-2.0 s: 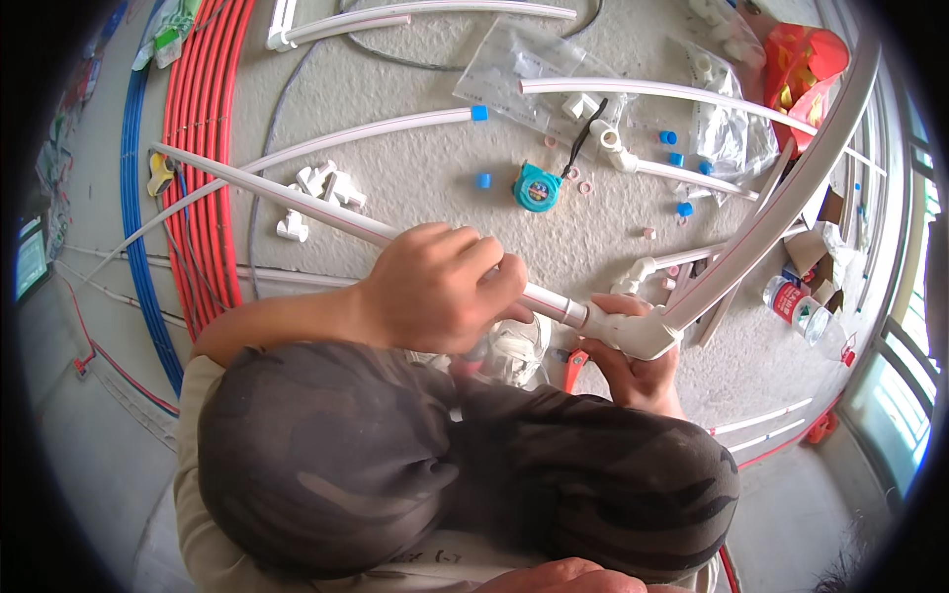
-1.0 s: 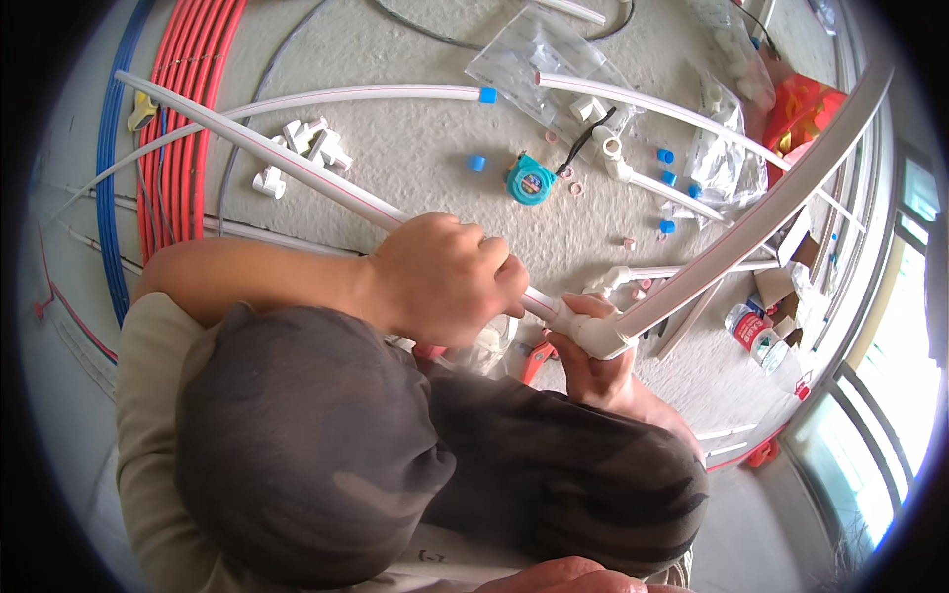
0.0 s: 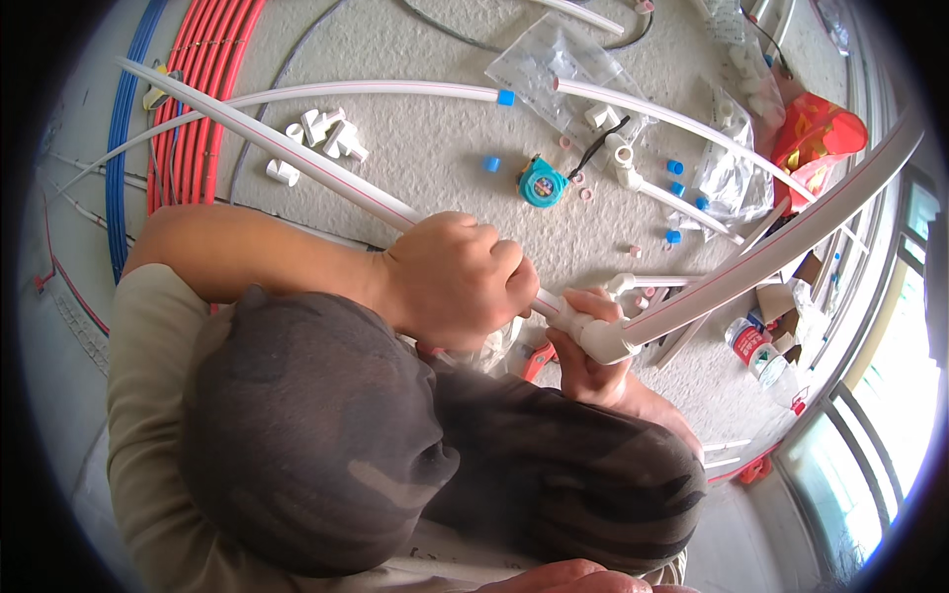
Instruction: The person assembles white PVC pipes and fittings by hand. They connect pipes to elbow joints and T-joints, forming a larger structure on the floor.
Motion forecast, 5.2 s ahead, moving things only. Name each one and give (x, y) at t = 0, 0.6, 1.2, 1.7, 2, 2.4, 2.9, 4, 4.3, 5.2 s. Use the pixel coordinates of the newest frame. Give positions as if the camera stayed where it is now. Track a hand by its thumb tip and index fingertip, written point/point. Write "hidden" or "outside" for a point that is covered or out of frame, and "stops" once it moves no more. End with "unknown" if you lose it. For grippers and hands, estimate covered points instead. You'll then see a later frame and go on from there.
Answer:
L-shaped white pipe assembly: (599, 339) (711, 347) (672, 410) (658, 406) (683, 404) (805, 476) (738, 504) (749, 420) (664, 427) (699, 467)
left hand: (494, 306)/(501, 273) (634, 317)/(693, 227) unknown
right hand: (549, 328)/(570, 295) (611, 276)/(682, 249) (539, 310)/(625, 294) (531, 311)/(618, 294) (548, 305)/(625, 285) (627, 308)/(736, 275) (560, 362)/(687, 345) (615, 288)/(647, 268) (560, 293)/(582, 266) (714, 317)/(705, 284)

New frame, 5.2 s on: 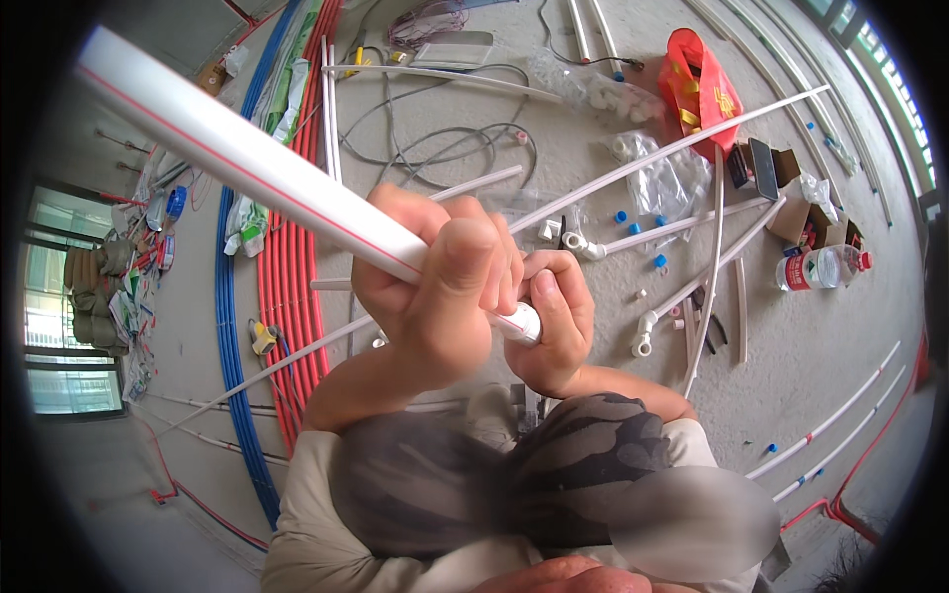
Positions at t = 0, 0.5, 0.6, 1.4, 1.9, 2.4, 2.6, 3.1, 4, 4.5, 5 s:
L-shaped white pipe assembly: (517, 322) (520, 318) (532, 301) (574, 217) (517, 298) (520, 320) (522, 320) (521, 316) (530, 298) (517, 313) (516, 321)
left hand: (467, 233)/(442, 238) (490, 237)/(466, 237) (535, 192)/(501, 202) (493, 324)/(492, 326) (473, 69)/(513, 129) (523, 118)/(517, 168) (527, 123)/(521, 174) (538, 123)/(533, 159) (489, 122)/(490, 164) (482, 119)/(480, 170) (493, 130)/(496, 178)
right hand: (550, 275)/(522, 268) (550, 271)/(526, 266) (551, 255)/(529, 246) (612, 157)/(583, 179) (518, 262)/(504, 265) (516, 285)/(497, 281) (516, 287)/(497, 282) (548, 250)/(507, 268) (568, 241)/(529, 256) (556, 282)/(510, 275) (556, 293)/(508, 288)

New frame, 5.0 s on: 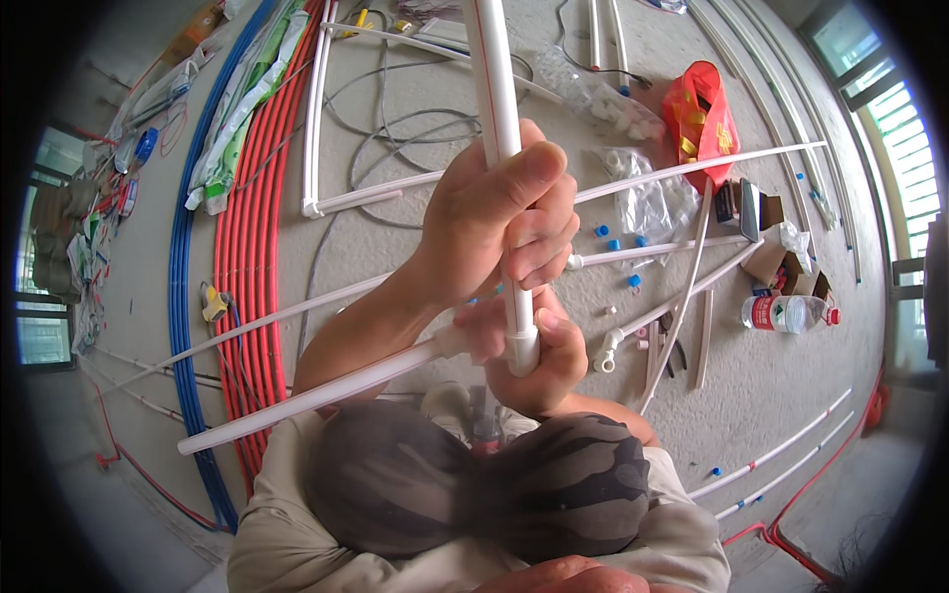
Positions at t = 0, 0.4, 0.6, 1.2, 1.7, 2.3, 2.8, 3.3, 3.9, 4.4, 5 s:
L-shaped white pipe assembly: (517, 344) (508, 325) (482, 291) (483, 309) (501, 330) (448, 268) (475, 294) (484, 304) (489, 321) (469, 347) (317, 235)
left hand: (545, 138)/(527, 188) (530, 110)/(522, 151) (494, 88)/(479, 131) (515, 113)/(492, 156) (591, 134)/(554, 173) (490, 135)/(473, 153) (487, 96)/(476, 134) (479, 129)/(468, 168) (503, 176)/(488, 202) (510, 331)/(506, 329) (322, 172)/(323, 179)
right hand: (554, 314)/(500, 300) (568, 280)/(512, 259) (551, 276)/(512, 244) (517, 300)/(485, 281) (538, 333)/(508, 292) (437, 252)/(431, 261) (500, 268)/(486, 256) (492, 262)/(499, 269) (530, 260)/(510, 260) (543, 209)/(541, 190) (522, 226)/(517, 212)

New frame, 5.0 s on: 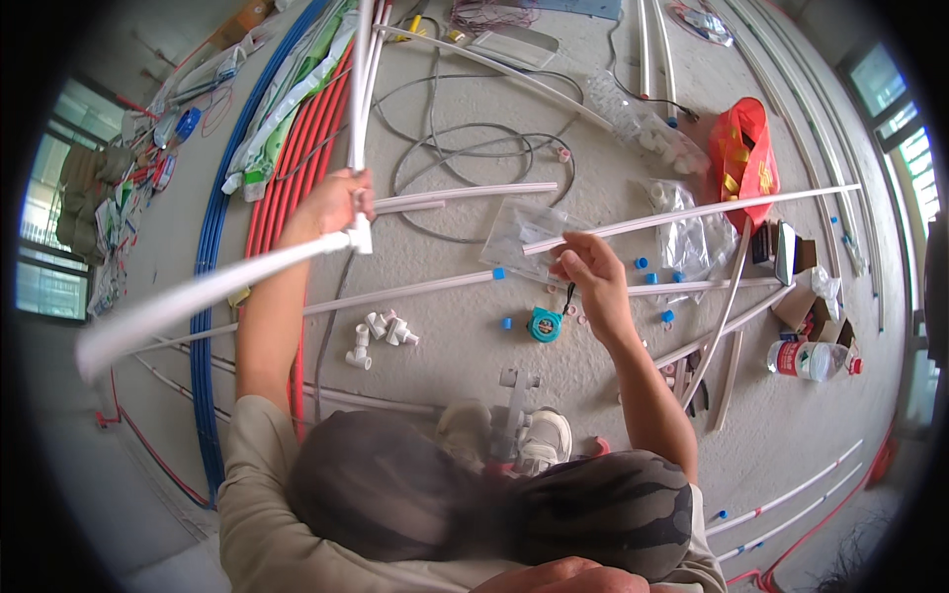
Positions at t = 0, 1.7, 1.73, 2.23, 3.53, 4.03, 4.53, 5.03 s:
L-shaped white pipe assembly: (357, 236) (365, 191) stops
straight white pipe: (727, 308) (718, 331) (722, 331) (687, 315) (562, 198) (558, 215) (569, 207) (541, 211)
left hand: (370, 173)/(369, 181) (511, 282)/(518, 263) (511, 281)/(518, 262) (550, 360)/(553, 347) (493, 283)/(484, 291) (488, 303)/(482, 282) (499, 308)/(490, 286) (490, 312)/(479, 313)
right hand: (567, 252)/(563, 237) (680, 390)/(694, 388) (682, 388)/(695, 387) (662, 317)/(651, 310) (638, 358)/(636, 361) (613, 349)/(622, 353) (623, 349)/(626, 355) (640, 336)/(666, 331)

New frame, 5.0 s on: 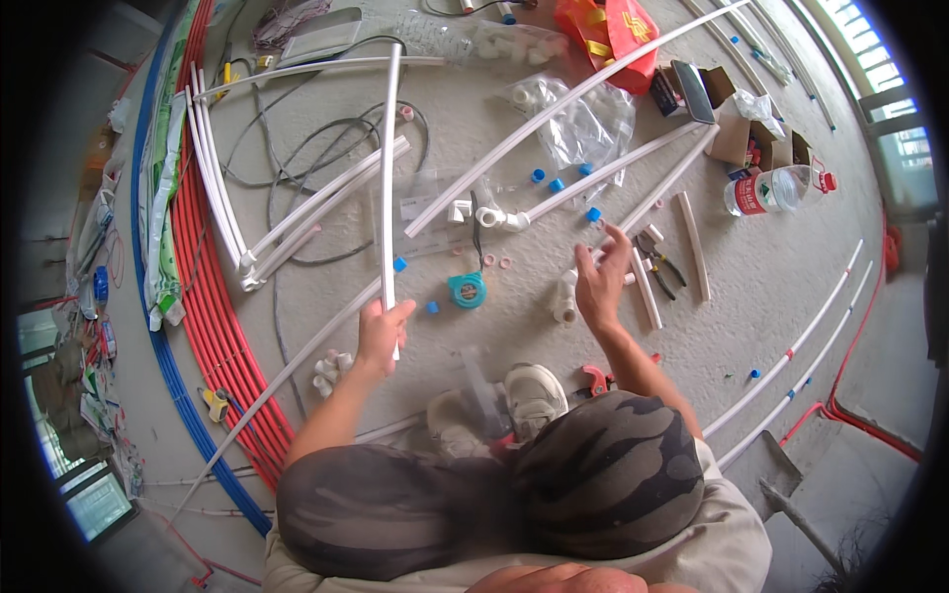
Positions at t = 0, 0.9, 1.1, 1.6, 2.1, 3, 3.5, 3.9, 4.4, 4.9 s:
straight white pipe: (387, 193) (358, 160) (416, 164) (559, 150) (501, 156) (243, 309) (214, 315) (456, 142) (440, 256) (315, 348)
white pipe with elbow fitting: (596, 176) (598, 227) (649, 236) (655, 198) (651, 167) (664, 162) (638, 115) (726, 79) (676, 111) (658, 89)
left hand: (410, 307)/(400, 313) (441, 327)/(444, 311) (493, 350)/(496, 331) (531, 308)/(539, 290) (497, 305)/(504, 274) (306, 261)/(304, 259) (354, 286)/(328, 278) (351, 313)/(342, 316) (362, 334)/(349, 316) (392, 351)/(372, 324)
right hand: (573, 248)/(598, 229) (484, 347)/(495, 334) (526, 314)/(517, 303) (584, 256)/(581, 254) (559, 268)/(567, 258) (492, 317)/(489, 292) (478, 273)/(478, 242) (546, 185)/(562, 119) (513, 232)/(527, 199) (528, 268)/(529, 230)

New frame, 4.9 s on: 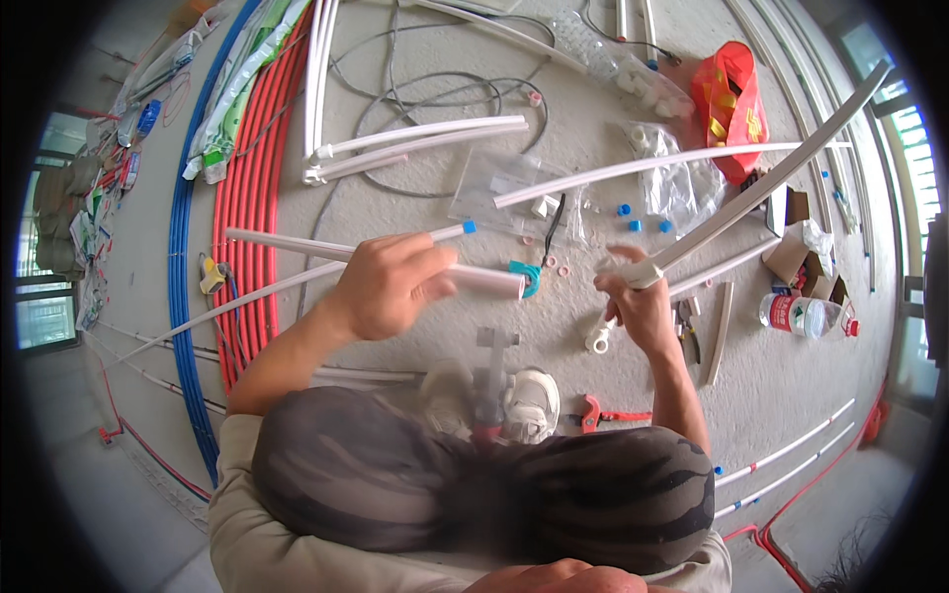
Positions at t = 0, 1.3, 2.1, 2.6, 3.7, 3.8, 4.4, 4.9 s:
straight white pipe: (378, 259) (445, 343) (341, 267) (353, 263) (345, 296) (343, 309) (353, 324) (358, 323)
white pipe with elbow fitting: (759, 190) (768, 304) (767, 279) (750, 301) (713, 296) (695, 271) (614, 222) (593, 231)
left hand: (454, 297)/(448, 264) (523, 322)/(492, 349) (394, 289)/(394, 278) (428, 312)/(420, 265) (447, 339)/(439, 321) (440, 344)/(425, 333) (449, 346)/(435, 339) (449, 348)/(438, 343)
right hand: (597, 283)/(608, 252) (582, 303)/(584, 245) (607, 320)/(609, 291) (599, 343)/(599, 312) (557, 377)/(563, 346) (546, 379)/(549, 351) (531, 365)/(529, 344) (528, 370)/(523, 349)

